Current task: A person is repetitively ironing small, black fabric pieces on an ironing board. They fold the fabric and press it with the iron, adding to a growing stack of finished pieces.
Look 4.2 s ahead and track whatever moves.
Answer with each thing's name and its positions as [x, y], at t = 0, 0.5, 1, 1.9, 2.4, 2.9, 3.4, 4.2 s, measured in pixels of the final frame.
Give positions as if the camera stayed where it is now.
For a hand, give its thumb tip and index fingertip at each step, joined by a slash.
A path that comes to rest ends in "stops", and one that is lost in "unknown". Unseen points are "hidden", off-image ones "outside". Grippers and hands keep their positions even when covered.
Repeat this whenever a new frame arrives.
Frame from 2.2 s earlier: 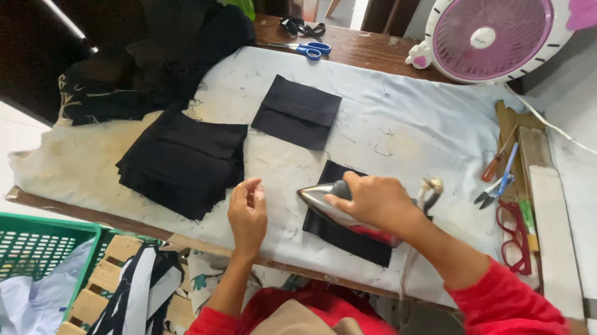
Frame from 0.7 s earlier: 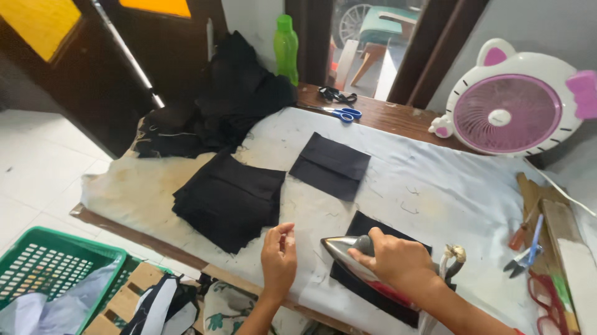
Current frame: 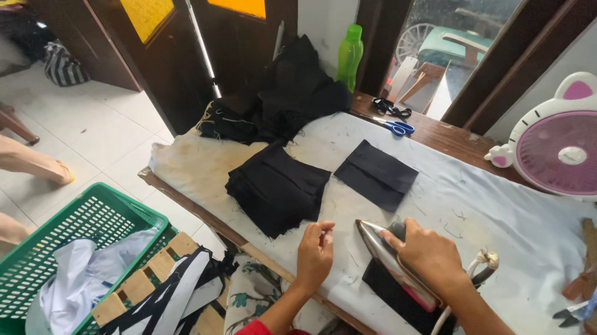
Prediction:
clothes iron: [401, 262] [407, 261] [438, 257] [457, 273] [450, 268] [467, 265] [434, 296] [425, 321]
right hand: [382, 232]/[410, 244] [391, 234]/[417, 239] [417, 235]/[441, 232] [447, 274]/[460, 255] [435, 269]/[450, 250] [452, 247]/[474, 245] [421, 273]/[448, 275] [409, 297]/[440, 298]

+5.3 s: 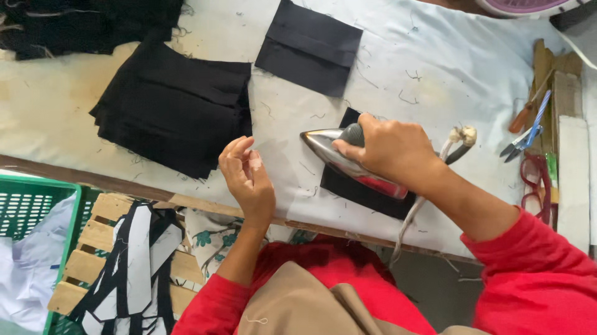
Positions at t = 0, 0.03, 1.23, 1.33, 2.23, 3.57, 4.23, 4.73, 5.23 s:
clothes iron: [360, 160] [360, 160] [401, 186] [415, 193] [456, 104] [448, 81] [451, 80] [437, 122] [364, 128]
black fabric pocket piece: [368, 172] [368, 172] [368, 172] [368, 172] [382, 99] [303, 41] stops
black fabric pocket piece: [179, 100] [179, 100] [179, 100] [179, 100] [179, 100] [189, 101] [379, 148] [368, 154] [368, 154]
left hand: [253, 154]/[253, 142] [253, 154]/[253, 142] [280, 155]/[287, 148] [288, 156]/[293, 150] [356, 71]/[348, 69] [232, 105]/[227, 115] [404, 158]/[401, 158] [293, 148]/[294, 135] [285, 152]/[281, 138]
right hand: [340, 153]/[367, 138] [341, 147]/[368, 134] [380, 166]/[411, 162] [399, 174]/[428, 171] [440, 61]/[467, 75] [437, 38]/[465, 46] [435, 36]/[464, 45] [420, 91]/[443, 85] [338, 106]/[363, 94]

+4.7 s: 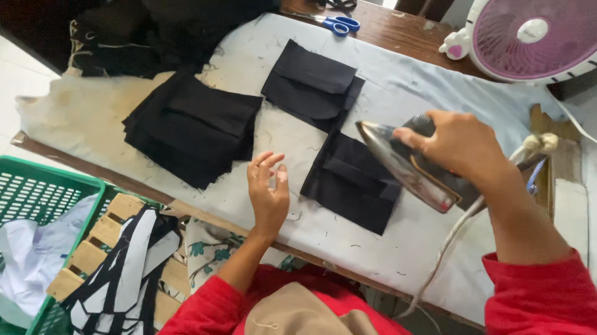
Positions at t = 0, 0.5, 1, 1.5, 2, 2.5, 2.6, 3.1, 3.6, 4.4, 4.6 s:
clothes iron: [415, 162] [351, 160] [341, 170] [342, 168] [386, 201] [340, 177] [341, 200] [387, 238] [359, 226] [389, 159] [398, 169]
left hand: [281, 169]/[284, 157] [274, 172]/[272, 158] [271, 175]/[266, 159] [270, 175]/[263, 159] [287, 179]/[283, 159] [278, 177]/[274, 160] [278, 177]/[274, 161] [277, 179]/[276, 161] [275, 179]/[276, 161] [305, 184]/[299, 165] [305, 183]/[299, 164]
right hand: [397, 132]/[424, 130] [327, 138]/[354, 130] [317, 150]/[345, 144] [320, 150]/[347, 143] [371, 183]/[401, 180] [315, 161]/[343, 153] [316, 187]/[345, 175] [373, 212]/[409, 215] [339, 202]/[374, 206] [371, 150]/[389, 133] [382, 172]/[395, 152]

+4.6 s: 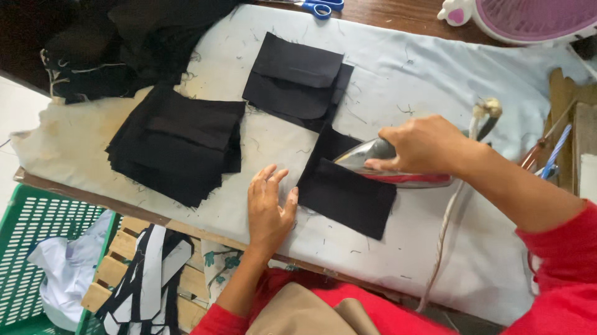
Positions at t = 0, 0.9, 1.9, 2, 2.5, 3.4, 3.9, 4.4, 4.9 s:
clothes iron: [394, 164] [400, 148] [330, 183] [329, 177] [322, 197] [421, 161] [453, 95] [458, 118] [449, 103]
black fabric pocket piece: [350, 183] [350, 183] [350, 183] [350, 183] [350, 183] [350, 183] [358, 178] [351, 183] [361, 161]
left hand: [295, 190]/[287, 171] [303, 192]/[304, 172] [260, 189]/[253, 171] [259, 188]/[252, 171] [258, 188]/[251, 171] [304, 191]/[298, 177] [321, 155]/[311, 158] [313, 169]/[310, 159] [318, 139]/[318, 132]
right hand: [375, 170]/[389, 145] [376, 134]/[401, 118] [305, 170]/[334, 154] [301, 162]/[333, 146] [297, 193]/[324, 169] [402, 134]/[436, 126] [443, 31]/[472, 47] [462, 94]/[467, 78] [460, 75]/[454, 58]

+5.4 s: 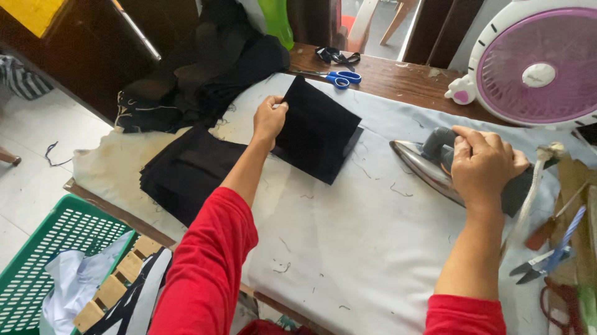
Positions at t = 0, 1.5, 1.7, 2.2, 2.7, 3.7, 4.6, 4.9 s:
clothes iron: [450, 169] [448, 175] [451, 174] [443, 180] [408, 214] [313, 245] [319, 232] [325, 233]
black fabric pocket piece: [194, 167] [214, 183] [316, 225] [346, 240] [326, 247] stops
left hand: [285, 105]/[287, 102] [243, 183]/[245, 186] [352, 228]/[352, 228] [309, 231]/[298, 209] [248, 219]/[248, 206] [230, 199]/[233, 192] [234, 201]/[239, 192] [237, 202]/[242, 193]
right hand: [465, 143]/[454, 131] [461, 147]/[467, 135] [465, 151]/[471, 135] [437, 155]/[457, 142] [393, 192]/[420, 168] [295, 235]/[323, 217] [299, 216]/[331, 204] [305, 212]/[337, 203]

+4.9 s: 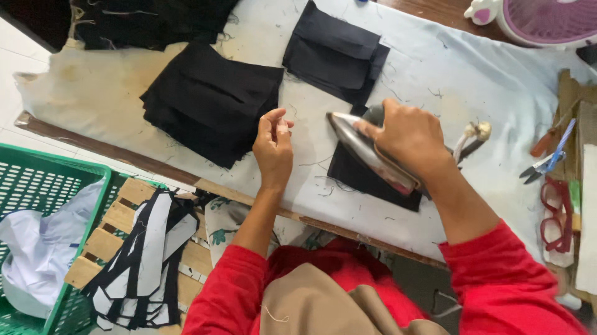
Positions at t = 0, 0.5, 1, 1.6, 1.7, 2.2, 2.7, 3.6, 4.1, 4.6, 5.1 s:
clothes iron: [378, 149] [392, 137] [424, 156] [381, 161] [374, 152] [367, 166] [367, 172] [417, 139] [417, 138] [431, 136] [450, 219]
left hand: [280, 122]/[283, 113] [281, 121]/[285, 111] [280, 124]/[284, 111] [277, 122]/[280, 112] [276, 121]/[279, 112] [274, 120]/[277, 112] [276, 122]/[279, 113] [336, 161]/[325, 128] [335, 160]/[333, 129] [334, 162]/[340, 142] [328, 158]/[328, 140]
right hand: [359, 128]/[387, 119] [376, 110]/[405, 106] [411, 123]/[447, 128] [366, 150]/[390, 134] [356, 143]/[381, 125] [347, 157]/[374, 138] [348, 162]/[375, 143] [397, 138]/[417, 119] [396, 130]/[417, 114] [413, 112]/[444, 107] [435, 201]/[475, 204]

